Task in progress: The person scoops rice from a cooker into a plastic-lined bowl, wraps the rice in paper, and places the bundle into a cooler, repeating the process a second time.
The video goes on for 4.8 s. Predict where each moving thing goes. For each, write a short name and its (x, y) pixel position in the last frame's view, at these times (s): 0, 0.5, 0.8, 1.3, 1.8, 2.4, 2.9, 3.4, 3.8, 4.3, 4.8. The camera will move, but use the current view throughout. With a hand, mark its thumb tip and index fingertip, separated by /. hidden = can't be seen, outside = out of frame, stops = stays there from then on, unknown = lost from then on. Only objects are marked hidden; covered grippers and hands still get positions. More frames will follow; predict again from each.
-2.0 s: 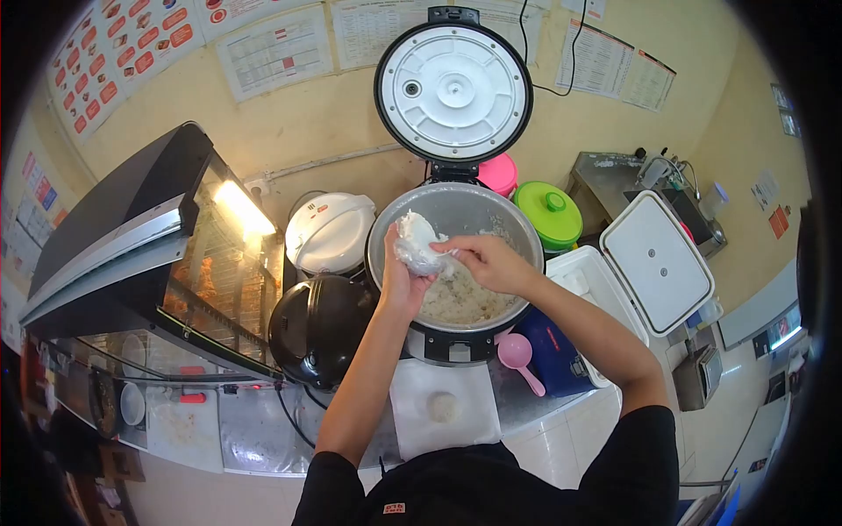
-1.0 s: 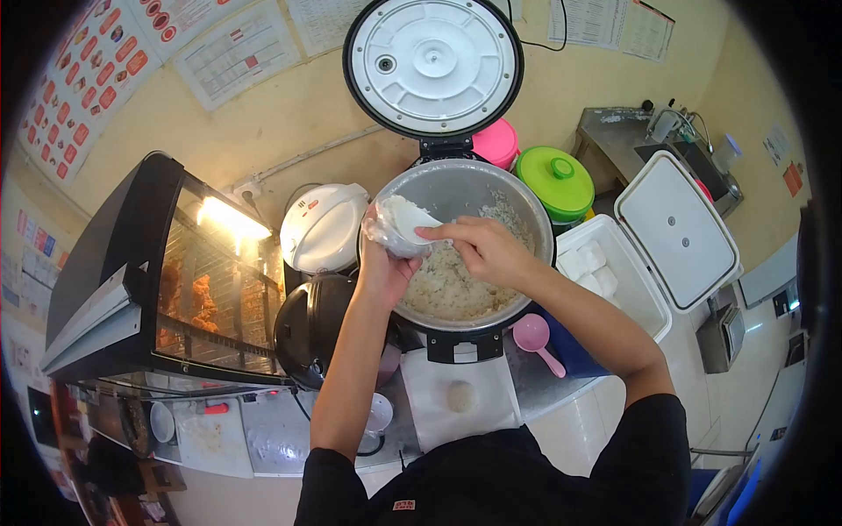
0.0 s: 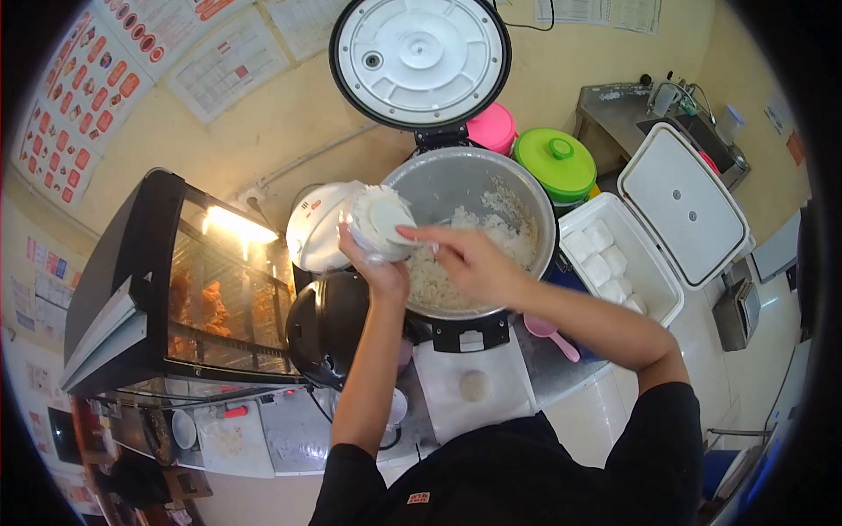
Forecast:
plastic-lined small bowl: (376, 227) (335, 258) (325, 259) (393, 226) (407, 249) (418, 250) (419, 256) (406, 259) (402, 240) (381, 235) (408, 262)
white rice paddle: (392, 224) (443, 231) (454, 242) (416, 202) (432, 223) (435, 229) (435, 227) (422, 226) (424, 215) (423, 232) (419, 227)
left hand: (336, 228)/(361, 198) (290, 260)/(314, 228) (286, 266)/(312, 238) (355, 221)/(389, 206) (372, 222)/(412, 213) (388, 219)/(422, 220) (393, 223)/(422, 231) (378, 220)/(407, 219) (361, 215)/(391, 199) (357, 222)/(384, 200) (371, 228)/(396, 217)
right hand: (434, 253)/(407, 230) (455, 223)/(450, 220) (465, 241)/(454, 248) (459, 223)/(426, 205) (463, 239)/(437, 234) (462, 258)/(440, 249) (453, 257)/(430, 250) (458, 248)/(438, 242) (462, 251)/(438, 236) (468, 279)/(436, 258) (457, 262)/(427, 255)

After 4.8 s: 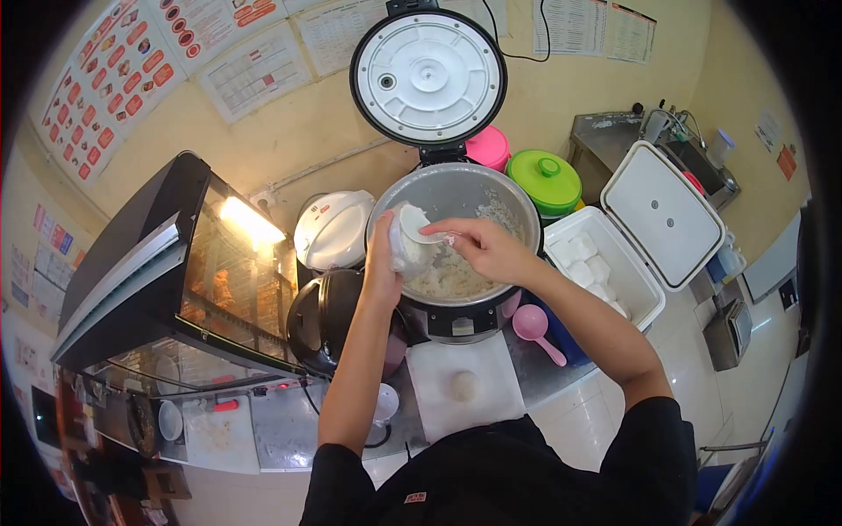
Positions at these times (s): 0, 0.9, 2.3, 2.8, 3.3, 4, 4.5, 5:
plastic-lined small bowl: (410, 245) (465, 388) (532, 369) stops
white rice paddle: (420, 227) (451, 258) stops
left hand: (382, 214)/(402, 210) (430, 372)/(461, 356) (454, 424)/(456, 413) (449, 425)/(445, 415) (422, 435)/(431, 426) (460, 431)/(467, 410) (467, 430)/(467, 405) (467, 429)/(465, 404)
right hand: (452, 242)/(428, 236) (507, 225)/(486, 221) (538, 416)/(529, 399) (505, 412)/(496, 400) (511, 420)/(505, 413) (505, 397)/(507, 407) (520, 389)/(509, 406) (520, 381)/(506, 399)

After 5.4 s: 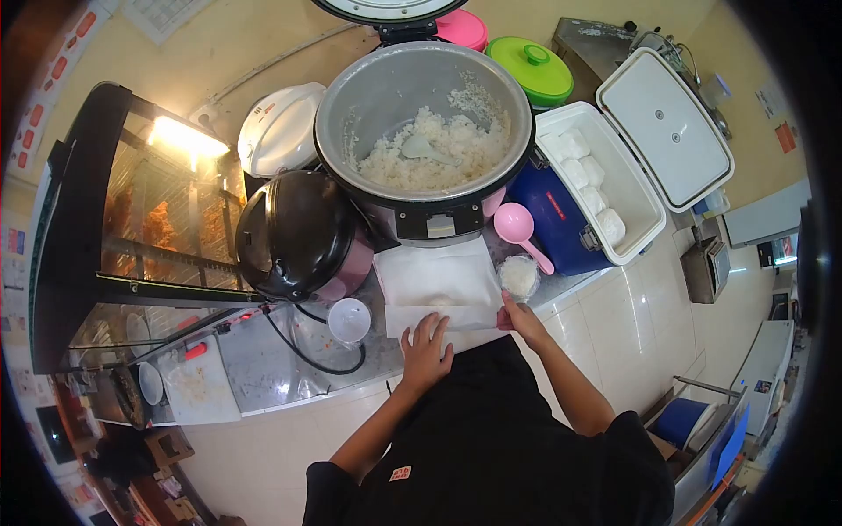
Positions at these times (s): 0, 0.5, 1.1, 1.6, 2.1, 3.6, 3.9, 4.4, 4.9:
left hand: (450, 347)/(445, 318) (441, 328)/(438, 302) (440, 274)/(436, 263) (427, 283)/(425, 274) (405, 279)/(403, 276) (395, 307)/(398, 295) (375, 300)/(380, 292) (421, 345)/(421, 320) (411, 324)/(413, 316)
right hand: (504, 293)/(494, 315) (498, 296)/(489, 314) (495, 304)/(493, 300) (466, 284)/(453, 274) (482, 279)/(468, 268) (454, 333)/(435, 311) (456, 338)/(435, 315) (465, 337)/(444, 316) (471, 316)/(468, 301)

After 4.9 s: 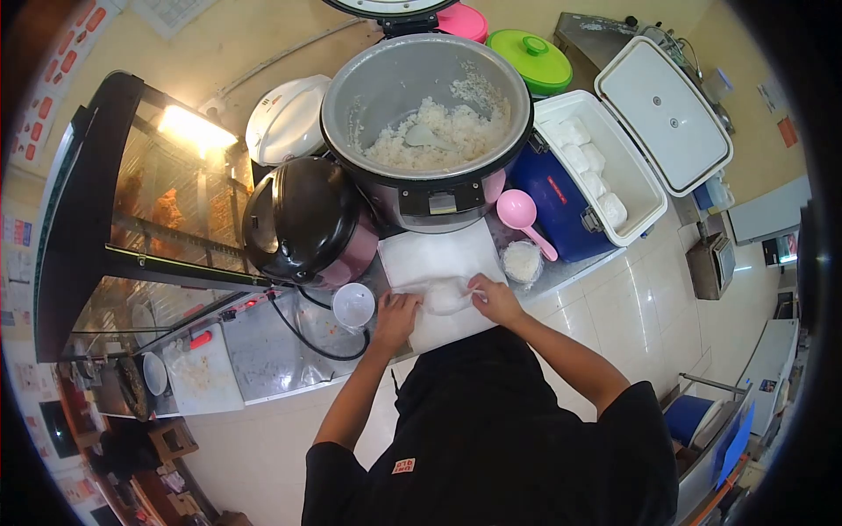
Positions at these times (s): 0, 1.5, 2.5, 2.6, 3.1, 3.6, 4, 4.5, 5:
white wrapping paper with rice ball: (443, 296) (437, 314) (449, 298) (468, 284) (562, 229) (625, 167) (606, 183) stops
left hand: (415, 308)/(417, 301) (414, 312)/(412, 303) (422, 264)/(454, 279) (431, 251)/(469, 263) (527, 209)/(545, 215) (569, 191)/(569, 189) (466, 241)/(484, 242) (469, 249)/(478, 249) (521, 274)/(502, 237)
right hand: (475, 301)/(472, 286) (461, 310)/(456, 303) (469, 307)/(465, 295) (492, 278)/(494, 264) (563, 249)/(577, 211) (623, 180)/(634, 165) (604, 182)/(601, 180) (609, 198)/(612, 177) (624, 180)/(622, 168)

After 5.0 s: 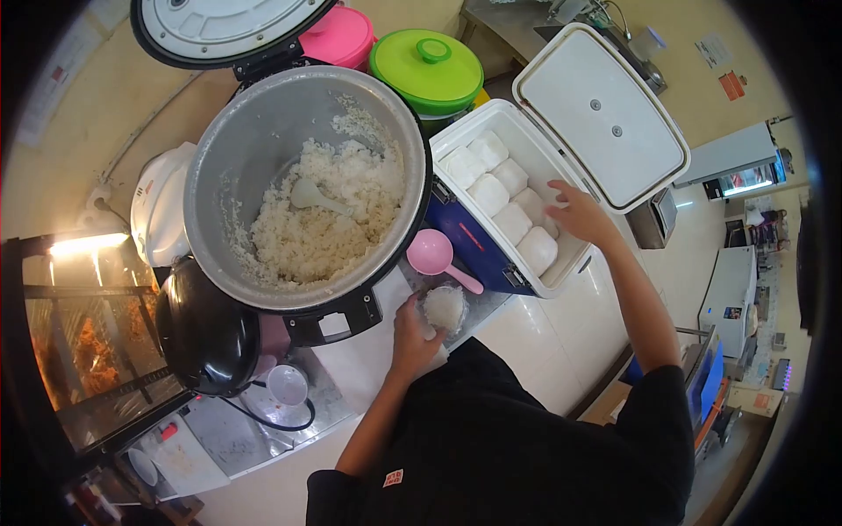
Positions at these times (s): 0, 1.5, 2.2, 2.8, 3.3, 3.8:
plastic-lined small bowl: (443, 309) (376, 331) (368, 345) (371, 347) (370, 351) (371, 357)
left hand: (444, 329)/(416, 295) outside (340, 379)/(335, 351) (342, 340)/(343, 313) (332, 347)/(337, 323) (333, 348)/(338, 326)
right hand: (553, 212)/(550, 193) (375, 326)/(362, 319) (374, 363)/(352, 348) (381, 365)/(358, 356) (387, 367)/(358, 360) (386, 375)/(357, 368)

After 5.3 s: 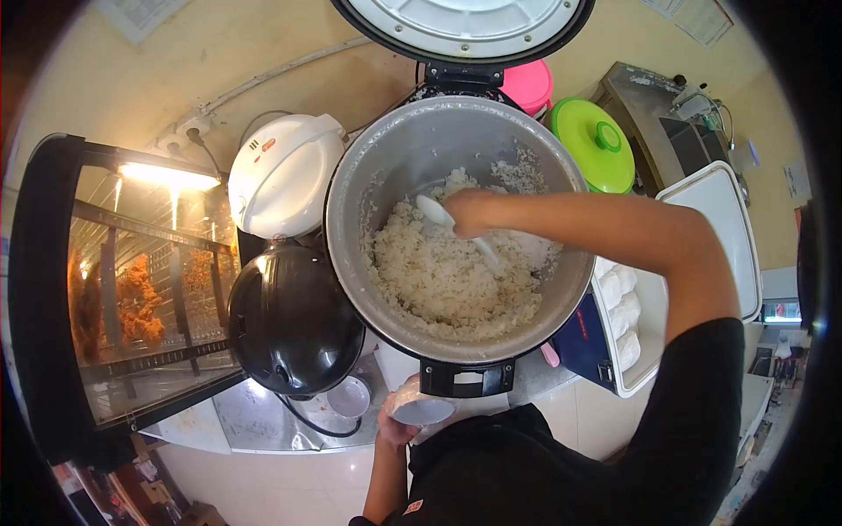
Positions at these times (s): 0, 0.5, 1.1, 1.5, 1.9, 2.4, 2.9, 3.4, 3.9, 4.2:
white rice paddle: (443, 217) (447, 311) (510, 297) (483, 313) (467, 271) (508, 299) (488, 266) (511, 285) (490, 263) (496, 298)
right hand: (459, 231)/(455, 219) (469, 304)/(465, 298) (521, 279)/(521, 275) (495, 299)/(495, 296) (487, 256)/(485, 254) (530, 287)/(526, 281) (503, 262)/(505, 252) (513, 276)/(521, 261) (500, 245)/(498, 245) (506, 284)/(509, 270)

